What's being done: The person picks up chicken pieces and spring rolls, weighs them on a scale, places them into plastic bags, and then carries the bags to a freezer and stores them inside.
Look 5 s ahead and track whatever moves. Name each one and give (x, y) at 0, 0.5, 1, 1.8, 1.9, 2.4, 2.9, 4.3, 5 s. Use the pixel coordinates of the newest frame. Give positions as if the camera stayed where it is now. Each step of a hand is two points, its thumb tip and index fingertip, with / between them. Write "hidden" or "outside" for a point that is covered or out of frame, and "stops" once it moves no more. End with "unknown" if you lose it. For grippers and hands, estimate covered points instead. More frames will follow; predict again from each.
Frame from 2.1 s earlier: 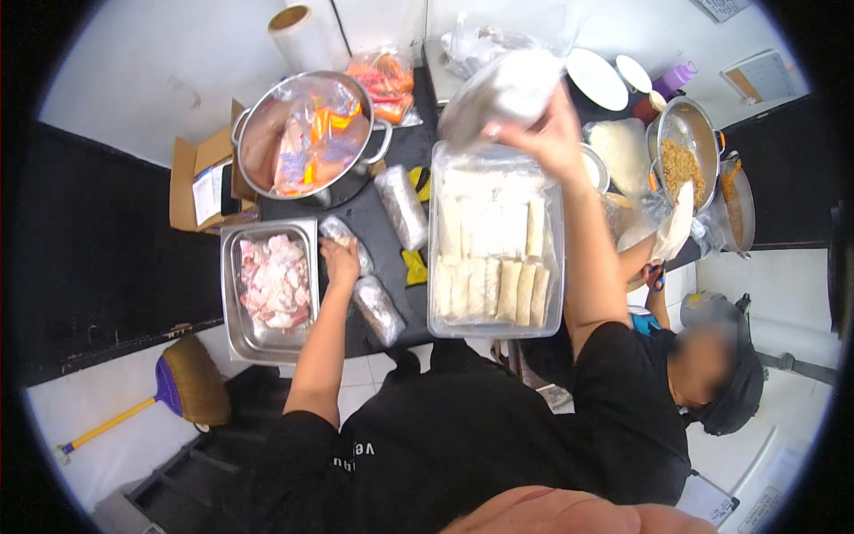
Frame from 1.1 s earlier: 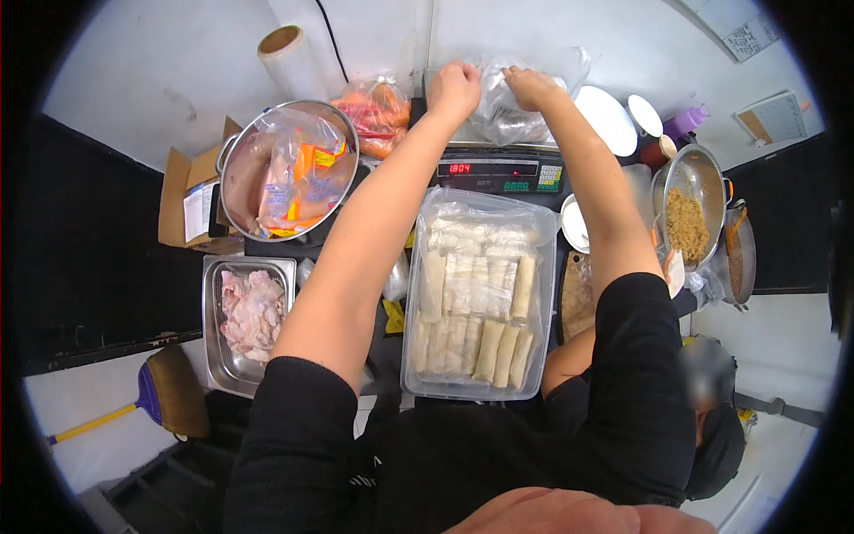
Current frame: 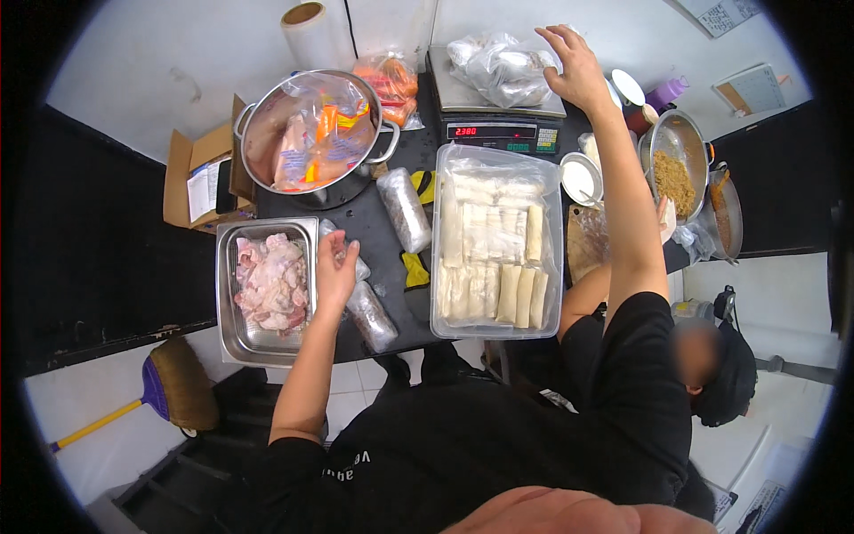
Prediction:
left hand: (356, 245)/(343, 233) (371, 331)/(357, 314) (354, 363)/(338, 347) (352, 371)/(341, 355) (350, 371)/(340, 355) (245, 313)/(241, 318) (229, 215)/(218, 208) (234, 225)/(216, 221) (201, 192)/(192, 185)
right hand: (552, 64)/(538, 27) (529, 173)/(533, 139) (582, 211)/(584, 197) (572, 262)/(551, 264) (534, 260)/(519, 265) (382, 295)/(401, 307) (378, 352)/(398, 361) (381, 350)/(393, 365) (374, 345)/(387, 363)

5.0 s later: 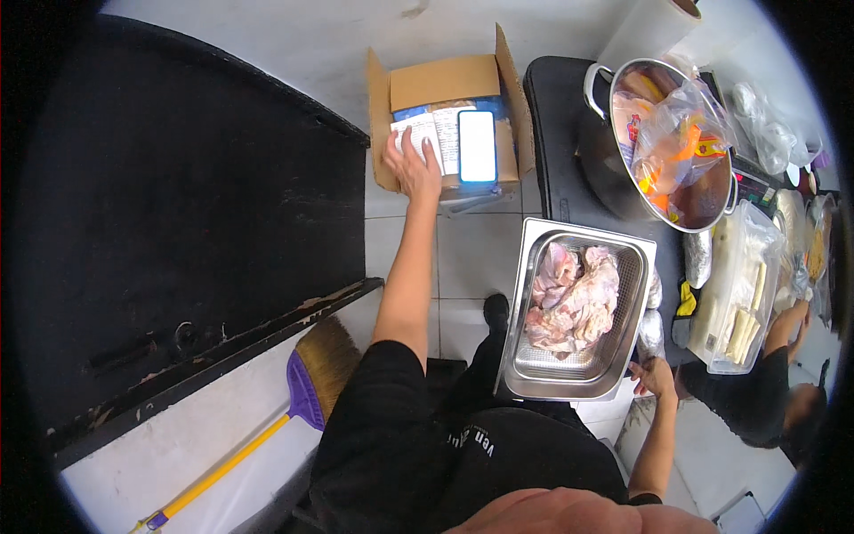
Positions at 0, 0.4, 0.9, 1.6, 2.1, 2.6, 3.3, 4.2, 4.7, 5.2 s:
small plastic-wrapped meat roll: (654, 288) (654, 288) (654, 288) (654, 288) (654, 288) (654, 288) (654, 288) (654, 288) (636, 265) (630, 258)
plastic-wrapped meat roll: (650, 334) (650, 334) (650, 334) (650, 334) (650, 334) (650, 334) (644, 328) (667, 304) (672, 315) (672, 315)
left hand: (429, 146)/(410, 132) (455, 283)/(443, 269) (453, 307)/(443, 291) (455, 302)/(448, 285) (457, 298)/(449, 283) (461, 349)/(447, 337) (449, 353)/(440, 343) (465, 355)/(456, 343) (639, 268)/(597, 264) (630, 266)/(602, 247)
right hand: (632, 363)/(637, 380) (633, 366)/(640, 381) (634, 364)/(641, 381) (630, 363)/(636, 380) (626, 362)/(632, 377) (627, 384)/(621, 378) (629, 346)/(665, 311) (654, 315)/(684, 294) (729, 334)/(721, 302) (823, 221)/(820, 202)

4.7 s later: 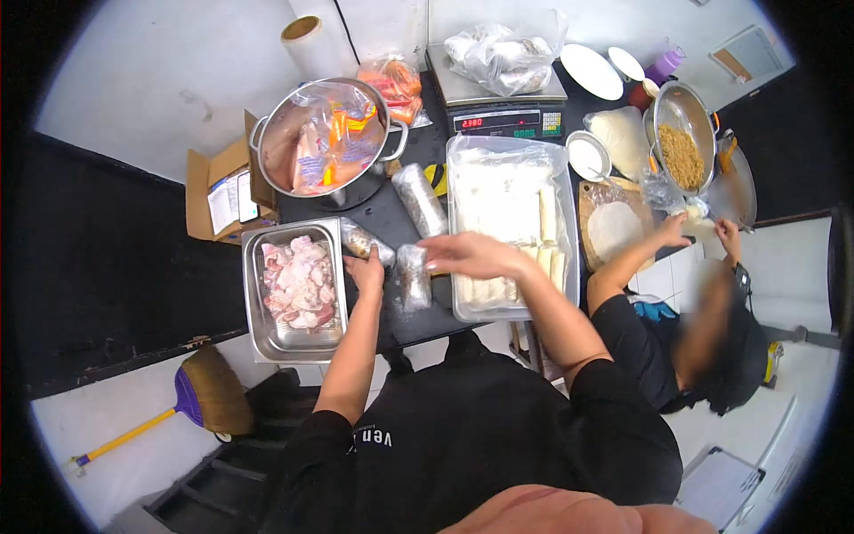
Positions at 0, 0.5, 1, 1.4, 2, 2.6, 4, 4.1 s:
plastic-wrapped meat roll: (414, 278) (414, 278) (414, 278) (414, 278) (414, 278) (414, 278) (392, 249) (392, 249)
left hand: (376, 246)/(342, 255) (383, 249)/(345, 240) (387, 254)/(351, 242) (384, 252)/(350, 243) (381, 252)/(353, 243) (393, 263)/(359, 253) (405, 249)/(370, 229) (405, 249)/(369, 229)
right hand: (431, 266)/(424, 240) (560, 82)/(556, 69) (554, 57)/(550, 55) (553, 59)/(549, 57) (425, 189)/(424, 170) (407, 216)/(405, 168) (392, 218)/(417, 184) (392, 218)/(417, 184)

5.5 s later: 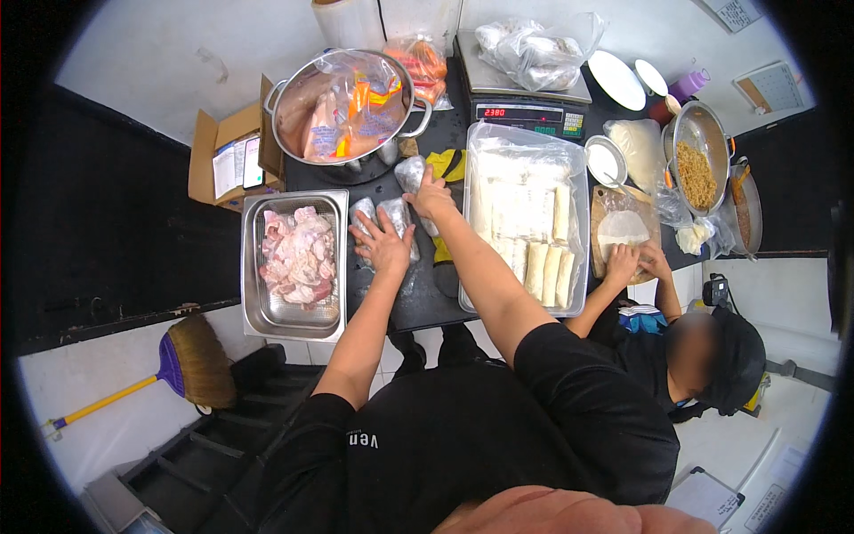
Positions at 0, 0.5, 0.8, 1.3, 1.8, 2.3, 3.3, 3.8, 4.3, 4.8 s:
right hand: (404, 198)/(434, 166) (404, 197)/(433, 167) (403, 196)/(433, 167) (578, 30)/(581, 29) (612, 13)/(623, 11) (649, 36)/(659, 40) (673, 45)/(682, 51) (660, 42)/(670, 48) (653, 34)/(662, 42) (648, 41)/(656, 49)

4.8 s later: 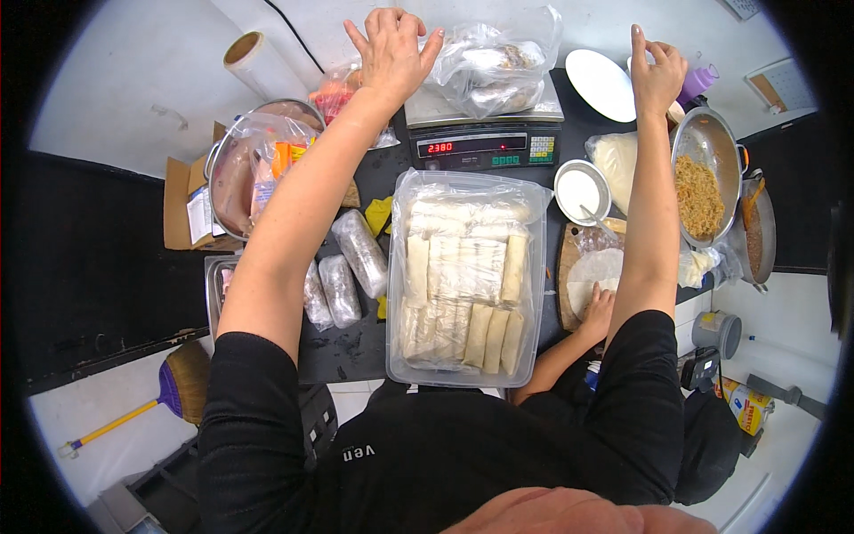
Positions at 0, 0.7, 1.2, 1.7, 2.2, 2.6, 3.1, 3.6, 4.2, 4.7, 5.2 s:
translucent plastic bag: (491, 69) (491, 69) (489, 74) (457, 11) (254, 456) (296, 454) (315, 401) (312, 388) (342, 321) (350, 312) (350, 312)
left hand: (441, 38)/(418, 31) (458, 43)/(420, 35) (460, 54)/(426, 46) unknown
right hand: (630, 35)/(644, 45) (630, 36)/(646, 44) (554, 16)/(607, 19) unknown

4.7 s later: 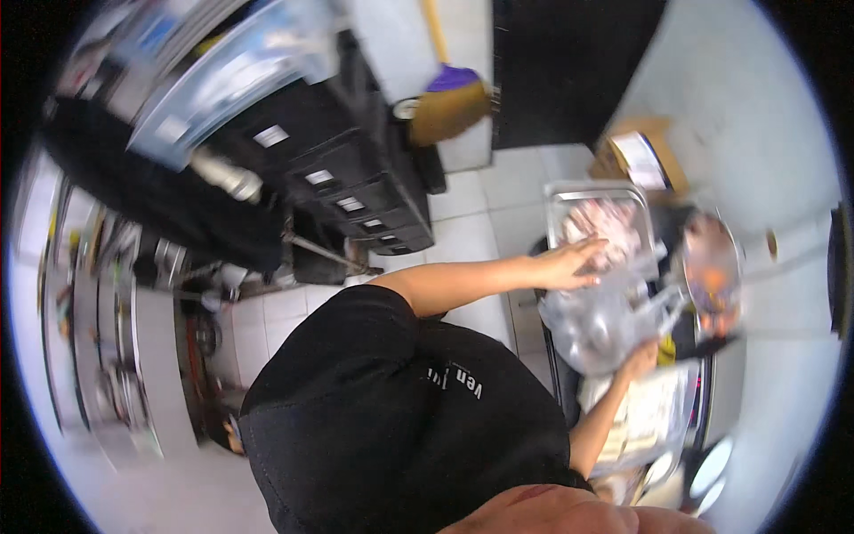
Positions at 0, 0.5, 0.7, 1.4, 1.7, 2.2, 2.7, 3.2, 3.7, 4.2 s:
translucent plastic bag: (600, 320) (600, 320) (600, 320) (600, 320) (600, 320) (600, 320) (592, 292) (564, 285) (574, 293) (575, 288)
black marker pen: hidden hidden hidden hidden hidden (476, 344) (661, 456) (628, 406) (581, 370) (583, 350)
left hand: (595, 282)/(606, 241) (161, 183)/(157, 181) (141, 192)/(135, 188) (159, 225)/(156, 219) (209, 113)/(202, 105) (437, 339)/(444, 318) (602, 391)/(602, 370) (567, 330)/(569, 288) (605, 318)/(604, 313) (610, 318)/(612, 312)
right hand: (652, 340)/(648, 337) (741, 274)/(748, 259) (286, 5)/outside (312, 0)/outside (180, 4)/outside (461, 308)/(457, 314) (680, 490)/(670, 444) (634, 404)/(636, 386) (577, 364)/(586, 364) (578, 345)/(587, 347)

